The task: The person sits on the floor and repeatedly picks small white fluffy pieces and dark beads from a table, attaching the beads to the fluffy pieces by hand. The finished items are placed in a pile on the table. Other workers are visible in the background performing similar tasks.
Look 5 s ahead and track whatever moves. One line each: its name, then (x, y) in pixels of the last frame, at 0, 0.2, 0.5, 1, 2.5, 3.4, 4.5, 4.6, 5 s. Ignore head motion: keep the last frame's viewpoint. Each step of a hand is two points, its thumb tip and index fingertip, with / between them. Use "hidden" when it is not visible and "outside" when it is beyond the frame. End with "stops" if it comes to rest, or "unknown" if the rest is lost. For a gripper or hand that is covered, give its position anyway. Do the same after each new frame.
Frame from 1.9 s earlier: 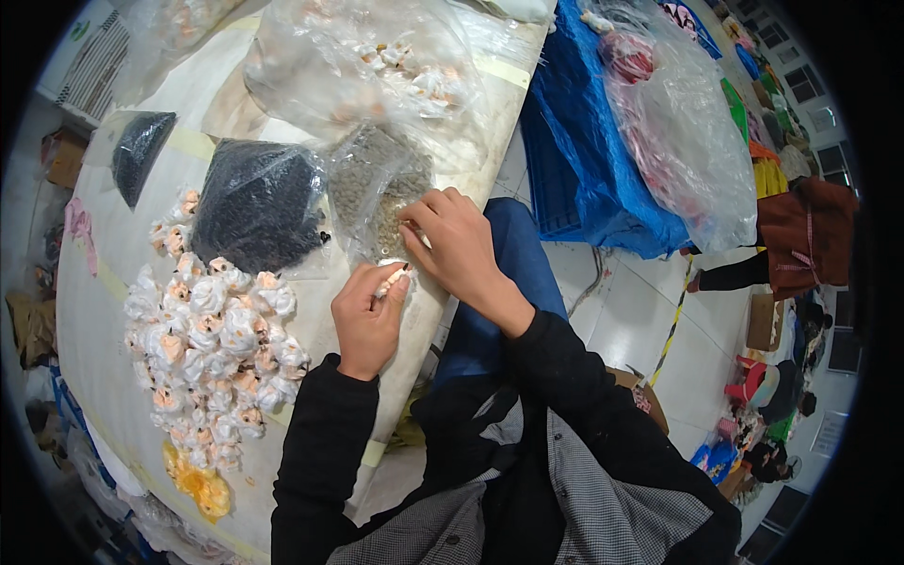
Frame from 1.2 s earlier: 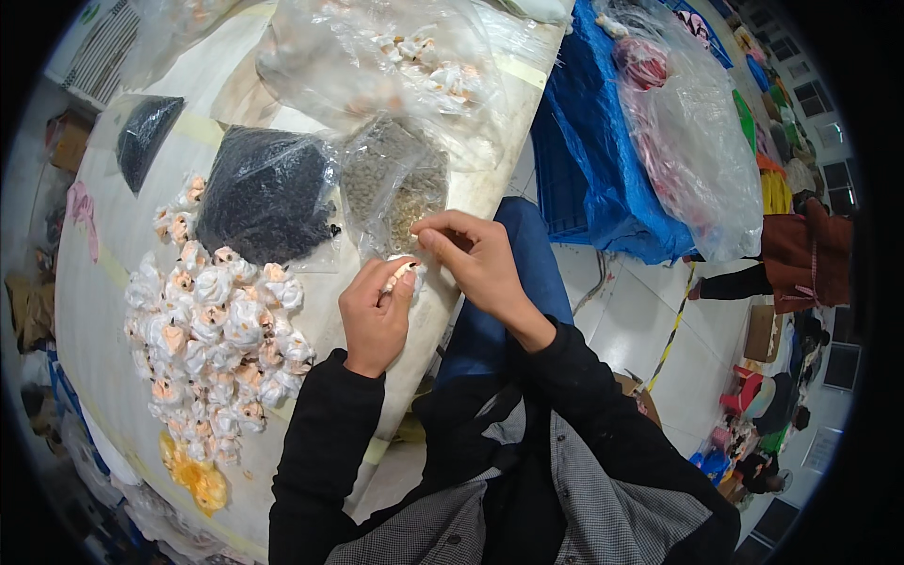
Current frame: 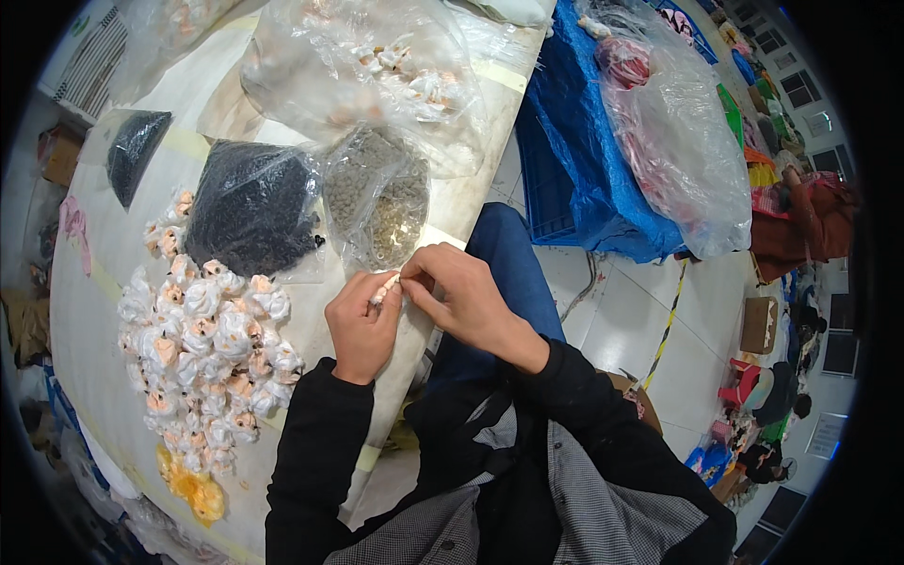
small white and peach plush piece: (386, 288) (381, 291) (382, 293) (380, 302) (397, 298) (382, 297) (213, 314) (219, 315) (229, 316)
left hand: (396, 287)/(394, 275) (392, 288)/(392, 278) (391, 292)/(392, 280) (393, 293)/(392, 286) (409, 295)/(407, 280) (394, 296)/(392, 285) (222, 307)/(216, 304) (228, 305)/(220, 304) (233, 304)/(226, 296)
right hand: (407, 286)/(410, 275) (402, 287)/(408, 276) (400, 289)/(408, 279) (399, 294)/(406, 284) (417, 290)/(416, 276) (404, 294)/(408, 278) (409, 301)/(411, 298) stops

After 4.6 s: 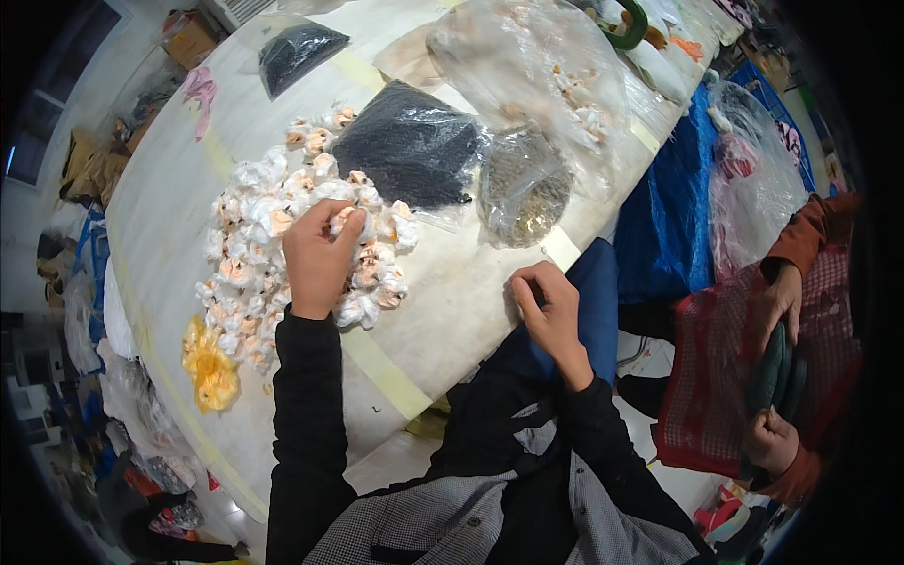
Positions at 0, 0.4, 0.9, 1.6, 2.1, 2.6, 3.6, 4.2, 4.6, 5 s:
small white and peach plush piece: (343, 220) (357, 224) (295, 191) hidden hidden hidden hidden hidden hidden hidden
small white and peach plush piece: hidden hidden hidden (577, 121) (581, 125) (529, 261) (517, 282) (516, 289) (522, 288) (529, 274)
left hand: (359, 214)/(348, 212) (368, 215)/(362, 206) (310, 210)/(304, 189) (474, 233)/(474, 224) (509, 266)/(508, 264) (514, 272)/(524, 244) (530, 281)/(526, 267) (525, 288)/(524, 267) (518, 289)/(527, 272) (520, 273)/(521, 244)
right hand: (516, 281)/(518, 282) (521, 285)/(522, 285) (517, 287)/(519, 286) (581, 128)/(583, 117) (597, 140)/(603, 131) (532, 280)/(542, 279) (543, 281)/(541, 271) (535, 281)/(531, 283) (542, 277)/(535, 281) (549, 273)/(551, 273)

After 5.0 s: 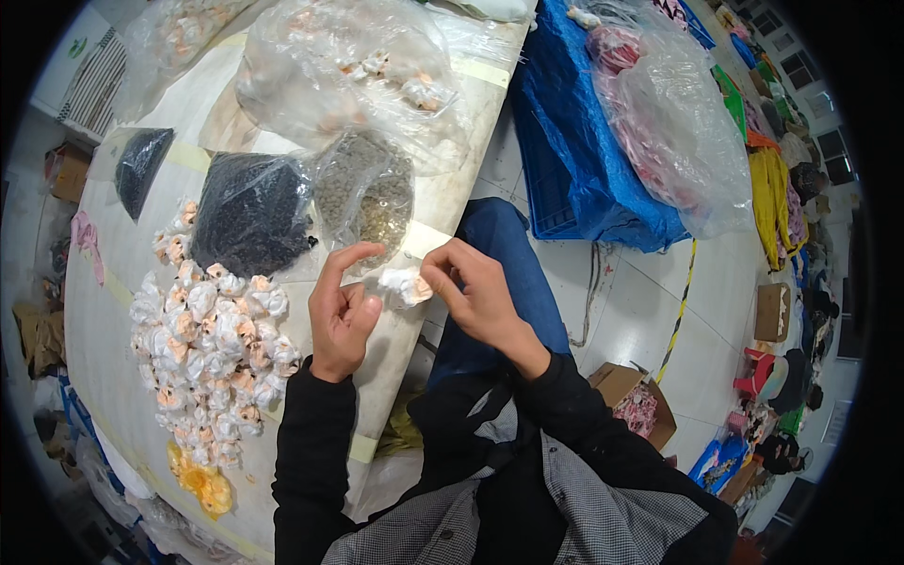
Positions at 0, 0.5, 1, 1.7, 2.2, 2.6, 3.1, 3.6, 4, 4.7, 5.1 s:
small white and peach plush piece: (404, 285) (378, 297) (361, 283) (359, 284) (372, 285) (376, 287) (377, 291) (378, 294) (365, 283) (362, 272) (359, 278)
left hand: (385, 294)/(378, 262) (392, 291)/(389, 290) (365, 272)/(363, 272) (370, 275)/(369, 273) (382, 282)/(380, 276) (384, 287)/(382, 277) (385, 289)/(383, 279) (385, 289)/(385, 282) (372, 278)/(368, 266) (368, 285)/(356, 274) (366, 283)/(360, 269)
right hand: (424, 275)/(428, 271) (393, 282)/(399, 276) (371, 237)/(372, 230) (374, 262)/(374, 264) (388, 273)/(392, 267) (392, 279)/(400, 272) (390, 280)/(399, 275) (388, 286)/(396, 276) (386, 280)/(394, 281) (384, 283)/(388, 270) (384, 282)/(389, 272)

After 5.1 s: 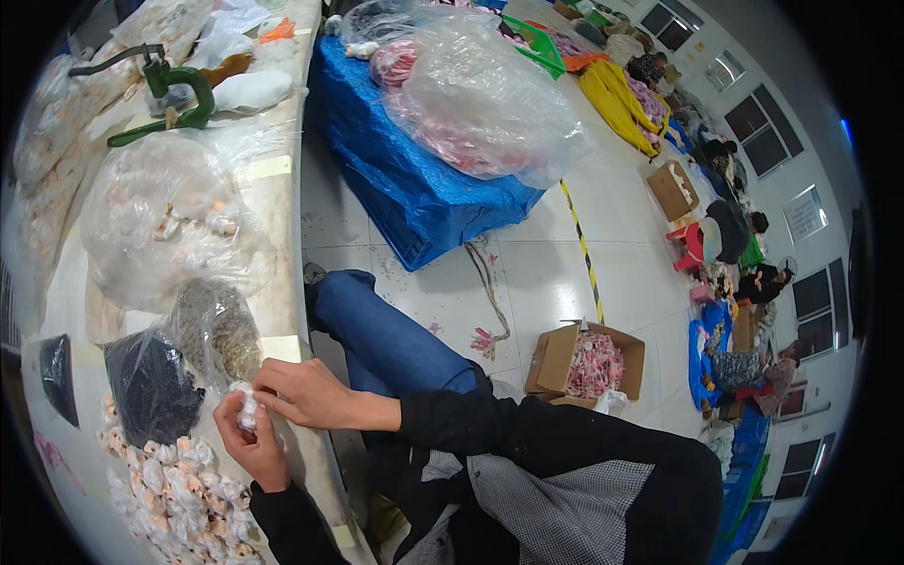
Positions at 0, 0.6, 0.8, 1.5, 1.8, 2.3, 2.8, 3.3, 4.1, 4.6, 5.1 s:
small white and peach plush piece: (246, 405) (274, 405) (272, 407) (253, 401) (248, 401) (246, 401) (245, 401) (253, 408) (255, 400) stops
left hand: (254, 406)/(245, 397) (284, 401)/(276, 389) (280, 402)/(275, 392) (260, 398)/(254, 395) (255, 394)/(248, 396) (253, 393)/(249, 395) (253, 394)/(249, 396) (258, 400)/(253, 394) (267, 402)/(260, 392) stops
right hand: (264, 399)/(265, 389) (282, 392)/(287, 388) (282, 395)/(286, 390) (248, 365)/(250, 359) (237, 358)/(236, 351) (238, 357)/(231, 348) (236, 360)/(233, 356) (260, 388)/(246, 388) (268, 394)/(268, 387) stops

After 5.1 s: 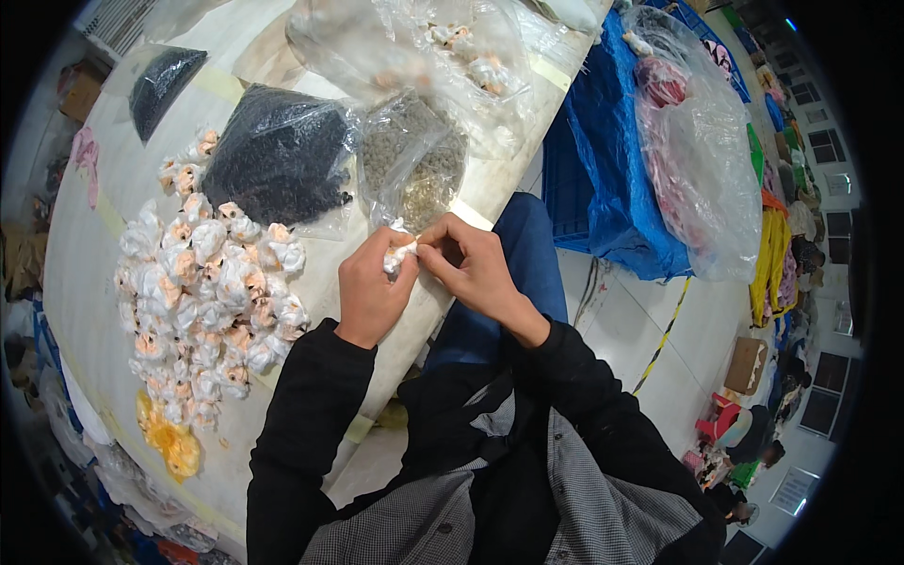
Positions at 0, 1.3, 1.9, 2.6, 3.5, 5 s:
small white and peach plush piece: (398, 253) (387, 267) (384, 247) (383, 246) (222, 230) (337, 238)
left hand: (410, 254)/(403, 245) (395, 282)/(396, 268) (399, 254)/(393, 241) (394, 241)/(389, 232) (246, 218)/(228, 191) (346, 230)/(337, 199)
right hand: (420, 254)/(427, 247) (406, 275)/(405, 262) (412, 244)/(412, 235) (408, 239)/(410, 229) (412, 241)/(412, 232) (420, 240)/(422, 232)

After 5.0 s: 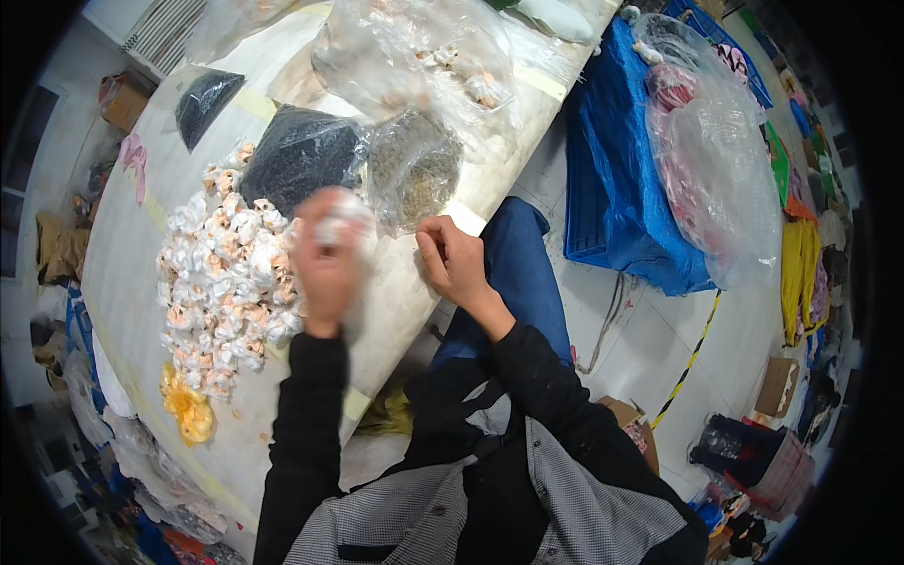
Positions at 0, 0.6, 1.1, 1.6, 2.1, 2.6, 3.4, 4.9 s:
small white and orange plush piece: hidden hidden hidden hidden (455, 226) (433, 232) (425, 238) (417, 216)
left hand: (346, 222)/(340, 198) (194, 239)/(188, 230) (403, 216)/(404, 216) (435, 245)/(436, 248) (431, 228)/(428, 219) (427, 247)/(421, 219) (426, 255)/(419, 211) (417, 253)/(421, 215)
right hand: (418, 237)/(420, 231) (413, 244)/(413, 239) (438, 81)/(436, 70) (434, 90)/(441, 77) (449, 217)/(459, 209) (436, 220)/(439, 234) (429, 228)/(432, 222) (423, 232)/(430, 233)

